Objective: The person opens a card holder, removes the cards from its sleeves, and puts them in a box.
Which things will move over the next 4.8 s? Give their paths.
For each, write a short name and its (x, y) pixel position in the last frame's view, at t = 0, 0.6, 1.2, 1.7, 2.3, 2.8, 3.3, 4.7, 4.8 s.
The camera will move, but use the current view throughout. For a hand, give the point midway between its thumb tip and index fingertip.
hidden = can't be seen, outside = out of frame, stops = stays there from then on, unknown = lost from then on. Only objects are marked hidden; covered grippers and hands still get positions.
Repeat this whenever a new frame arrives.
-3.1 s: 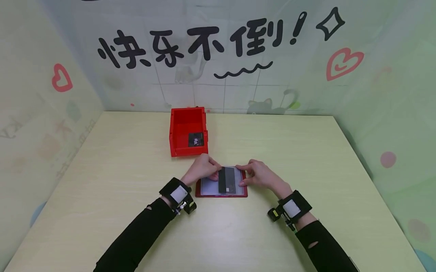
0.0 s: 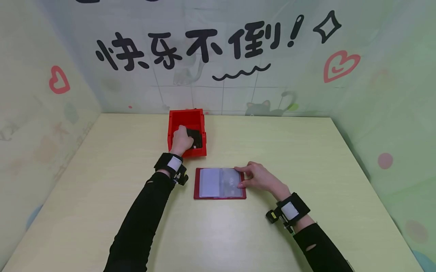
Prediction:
left hand: (188, 135) (192, 139) (193, 144) (214, 165) (218, 175) (219, 176) (219, 175) (210, 165) (209, 165)
right hand: (233, 176) (233, 176) (233, 176) (232, 176) (233, 175) (233, 173) (232, 171) (219, 180) (220, 179)

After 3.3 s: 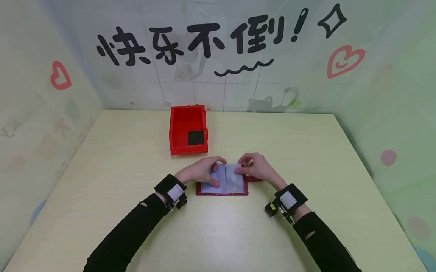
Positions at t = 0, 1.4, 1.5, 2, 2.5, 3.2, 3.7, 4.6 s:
left hand: (221, 172) (212, 162) (211, 162) (211, 163) (224, 170) stops
right hand: (234, 168) (220, 176) (222, 176) (233, 171) stops

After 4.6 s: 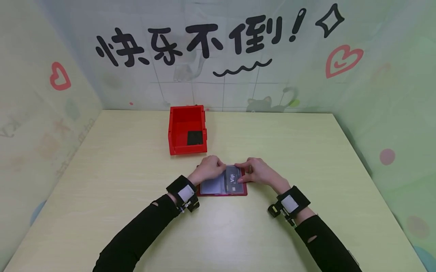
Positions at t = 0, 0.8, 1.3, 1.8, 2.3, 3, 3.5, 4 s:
black VIP card: (233, 179) (227, 179) (219, 177) (210, 173) (201, 159) (191, 138) (194, 135) (197, 137)
left hand: (222, 169) (218, 168) (217, 166) (209, 161) (199, 149) (184, 129) (188, 126) (194, 134)

